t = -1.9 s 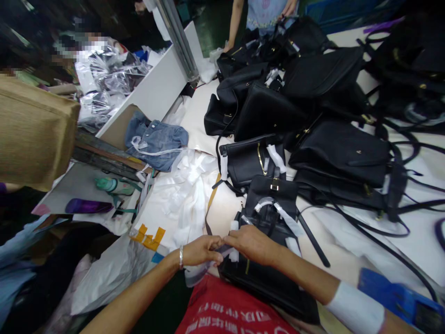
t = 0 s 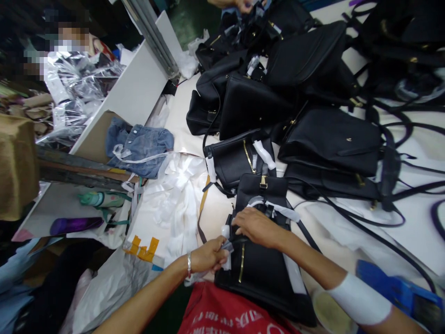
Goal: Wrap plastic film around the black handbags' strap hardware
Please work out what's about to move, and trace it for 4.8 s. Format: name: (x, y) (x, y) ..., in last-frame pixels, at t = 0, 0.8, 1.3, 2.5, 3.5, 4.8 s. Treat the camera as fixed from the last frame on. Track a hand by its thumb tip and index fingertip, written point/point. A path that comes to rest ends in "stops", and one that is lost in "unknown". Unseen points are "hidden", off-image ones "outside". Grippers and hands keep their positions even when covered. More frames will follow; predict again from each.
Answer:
black handbag with gold zipper: (263, 255) (268, 251) (269, 254) (260, 265) (257, 268) (256, 261)
clear plastic strap sleeve: (209, 264) (220, 254) (223, 255) (209, 283) (208, 278) (222, 256)
left hand: (231, 254)/(228, 253) (246, 239)/(242, 239) (248, 233)/(246, 237) (245, 245)/(240, 248) (236, 249)/(240, 253) (225, 249)/(221, 248)
right hand: (237, 233)/(234, 230) (255, 225)/(254, 228) (259, 224)/(256, 224) (237, 268)/(236, 269) (243, 264)/(239, 257) (240, 255)/(237, 254)

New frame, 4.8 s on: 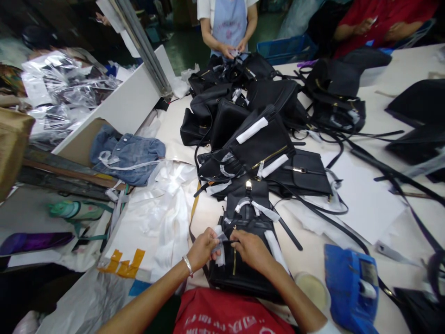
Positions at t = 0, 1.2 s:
clear plastic strap sleeve: (218, 247) (208, 252)
right hand: (234, 244)/(231, 243) (228, 233)/(229, 236)

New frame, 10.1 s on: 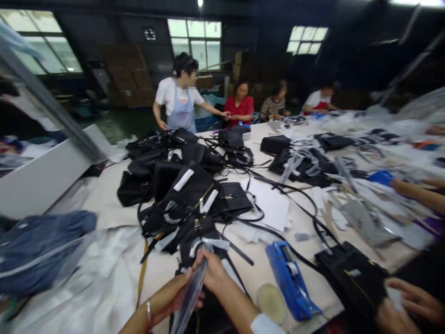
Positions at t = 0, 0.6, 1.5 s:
black handbag with gold zipper: (202, 274) (208, 284) (203, 295)
clear plastic strap sleeve: (192, 292) outside (157, 324)
left hand: (193, 271)/(199, 284) outside/(189, 333) (157, 272)/(160, 274)
right hand: (199, 246)/(197, 254) (189, 279)/(191, 284) outside/(149, 328)

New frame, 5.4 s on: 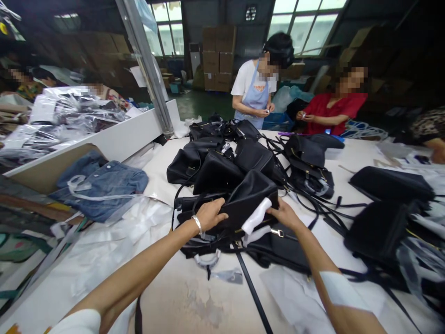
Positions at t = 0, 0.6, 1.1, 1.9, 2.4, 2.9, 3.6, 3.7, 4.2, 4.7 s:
black handbag with gold zipper: (240, 206) (195, 213) outside outside outside outside outside outside outside outside
left hand: (226, 217)/(224, 210) (198, 221)/(212, 206) (206, 285)/(220, 282) (158, 333)/(164, 295) (181, 270)/(188, 264) (192, 276)/(195, 284) (200, 284)/(204, 293) (201, 285)/(203, 294) outside/(150, 304) outside

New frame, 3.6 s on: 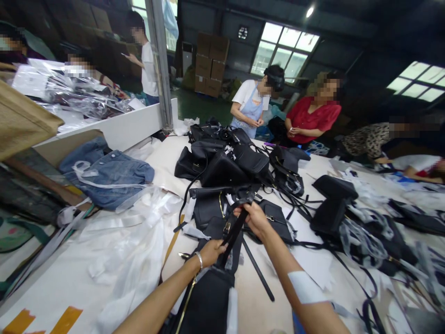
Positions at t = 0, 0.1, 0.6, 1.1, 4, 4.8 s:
black handbag with gold zipper: (209, 292) (207, 293) (202, 305) (212, 307) (216, 304) (216, 304)
clear plastic strap sleeve: hidden hidden hidden hidden (118, 314) (127, 321)
left hand: (229, 246)/(229, 254) (229, 247)/(228, 256) (187, 297)/(184, 268) (191, 319)/(191, 291) (118, 314)/(134, 292) (131, 319)/(132, 319)
right hand: (243, 203)/(243, 203) (257, 189)/(258, 189) unknown

